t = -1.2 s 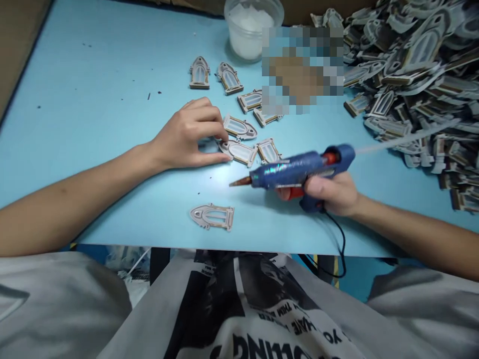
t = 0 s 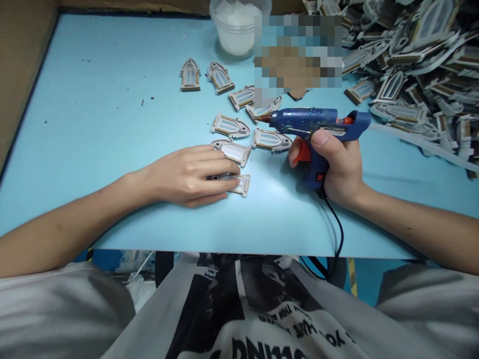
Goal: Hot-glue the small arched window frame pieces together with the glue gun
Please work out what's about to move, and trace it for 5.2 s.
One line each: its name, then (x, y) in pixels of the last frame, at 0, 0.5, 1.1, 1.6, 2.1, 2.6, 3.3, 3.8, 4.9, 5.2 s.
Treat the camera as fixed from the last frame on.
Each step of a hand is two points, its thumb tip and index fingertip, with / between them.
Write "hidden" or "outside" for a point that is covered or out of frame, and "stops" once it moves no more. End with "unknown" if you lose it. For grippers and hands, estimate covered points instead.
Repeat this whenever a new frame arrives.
blue hot glue gun: (322, 125) (318, 125) (318, 125) (289, 157) (284, 159) (282, 160) (310, 134) (311, 133) (282, 163) (281, 162)
small arched window frame piece: (235, 184) (239, 177) (240, 170) (237, 171) (237, 171) (236, 171) (237, 169) (240, 178) stops
left hand: (228, 195)/(233, 186) (227, 187)/(234, 181) (224, 175)/(240, 174) (232, 183)/(231, 164) (234, 182)/(232, 164) (233, 182)/(231, 165) (228, 179)/(233, 165) (223, 178)/(241, 175) (229, 182)/(233, 165) (231, 182)/(232, 164)
right hand: (302, 132)/(295, 158) (300, 133)/(294, 161) (299, 132)/(294, 160) (273, 170)/(291, 180) (268, 173)/(293, 178) (268, 173)/(288, 182) (294, 146)/(293, 168) (292, 145)/(291, 167) (265, 176)/(297, 181) (265, 179)/(285, 182)

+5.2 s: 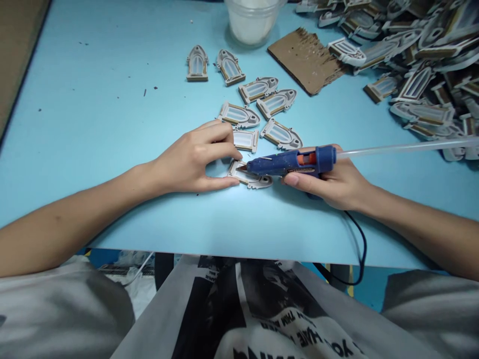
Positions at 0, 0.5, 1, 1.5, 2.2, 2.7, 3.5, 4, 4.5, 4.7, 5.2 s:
blue hot glue gun: (294, 163) (335, 127) (333, 129) (330, 135) (327, 144) (295, 172) (290, 171) (323, 149) (311, 159) (299, 157) (294, 162)
small arched window frame piece: (249, 176) (279, 126) stops
small arched window frame piece: (197, 64) (197, 64) (196, 59) (196, 148) (225, 174) (242, 180) (242, 180) (235, 175) (240, 170) stops
left hand: (238, 182)/(239, 163) (229, 163)/(235, 143) (194, 92)/(193, 89) (205, 145)/(192, 118) (227, 183)/(222, 165) (235, 184)/(242, 173) (238, 187)/(243, 176) (236, 183)/(235, 173) (230, 179)/(244, 157) (236, 184)/(238, 159) (238, 187)/(240, 164)
right hand: (276, 180)/(296, 184) (320, 136)/(302, 157) (317, 141)/(299, 165) (313, 153)/(298, 168) (307, 158)/(294, 168) (274, 194)/(298, 190) (268, 194)/(294, 188) (307, 163)/(296, 176) (295, 176)/(299, 181) (283, 169)/(302, 183) (278, 173)/(299, 183)

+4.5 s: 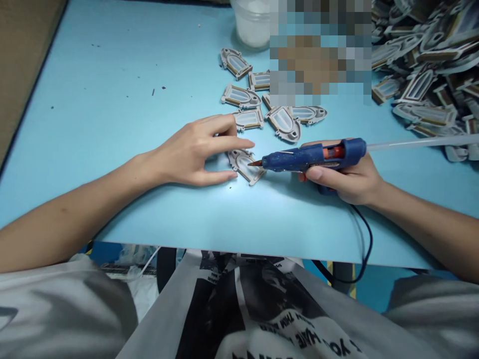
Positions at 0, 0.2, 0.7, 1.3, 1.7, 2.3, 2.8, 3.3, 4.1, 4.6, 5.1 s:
blue hot glue gun: (316, 157) (304, 155) (299, 160) (297, 160) (345, 125) (344, 117) (341, 116) (311, 147) (293, 156) (307, 142) (333, 116)
small arched window frame piece: (245, 167) (245, 167) (246, 170) (245, 170) (247, 171) (244, 193) stops
small arched window frame piece: (236, 64) (236, 64) (236, 64) (236, 64) (236, 64) (229, 63) (222, 59) (233, 160) (239, 168) stops
left hand: (234, 177)/(249, 155) (241, 181)/(243, 157) (242, 183)/(244, 162) (242, 183)/(242, 163) (238, 185)/(241, 161) (221, 54)/(228, 48) (227, 81)/(213, 67) (232, 173)/(233, 152) (234, 171)/(242, 160) (234, 174)/(240, 161) (227, 171)/(236, 176)
right hand: (299, 172)/(303, 179) (287, 167)/(306, 181) (283, 170)/(303, 181) (280, 173)/(296, 181) (330, 139)/(306, 160) (340, 117)/(300, 153) (342, 115)/(300, 153) (295, 158)/(289, 173) (276, 169)/(297, 180) (291, 155)/(286, 172) (326, 125)/(304, 159)

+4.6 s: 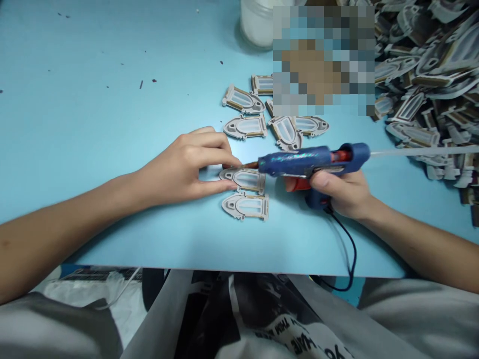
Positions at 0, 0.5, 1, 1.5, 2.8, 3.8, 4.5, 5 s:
blue hot glue gun: (316, 162) (347, 138) (354, 132) (353, 135) (304, 171) (305, 170) (383, 140) (376, 143)
small arched window frame piece: (242, 179) (244, 180) (245, 181) (251, 185) (246, 175) stops
left hand: (235, 186)/(240, 171) (227, 184)/(237, 189) (196, 118)/(167, 131) (221, 183)/(255, 178) (237, 181)/(253, 137) (239, 186)/(256, 142) (123, 12)/(164, 96) (140, 65)/(121, 43)
right hand: (302, 177)/(290, 188) (341, 149)/(309, 176) (344, 143)/(314, 173) (344, 144)/(319, 174) (285, 182)/(303, 197) (290, 183)/(282, 187) (352, 154)/(308, 180) (337, 158)/(305, 183)

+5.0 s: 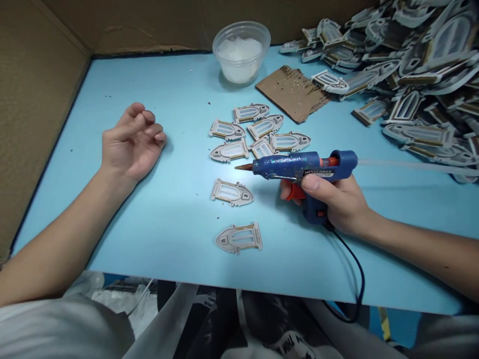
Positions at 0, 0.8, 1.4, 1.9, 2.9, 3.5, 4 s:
blue hot glue gun: (308, 167) (329, 154) (353, 177) stops
small arched window frame piece: (232, 193) (232, 193) (234, 188) (234, 185) stops
left hand: (147, 122)/(137, 109) (190, 154)/(177, 159) (227, 205)/(235, 170) (210, 191)/(199, 175) (169, 117)/(156, 119) (225, 186)/(225, 170) (225, 191)/(225, 172)
right hand: (295, 178)/(284, 199) (313, 163)/(336, 156) (276, 186)/(275, 176) (225, 170)/(228, 170) (257, 130)/(259, 127) (232, 168)/(235, 165) (228, 177)/(233, 165)

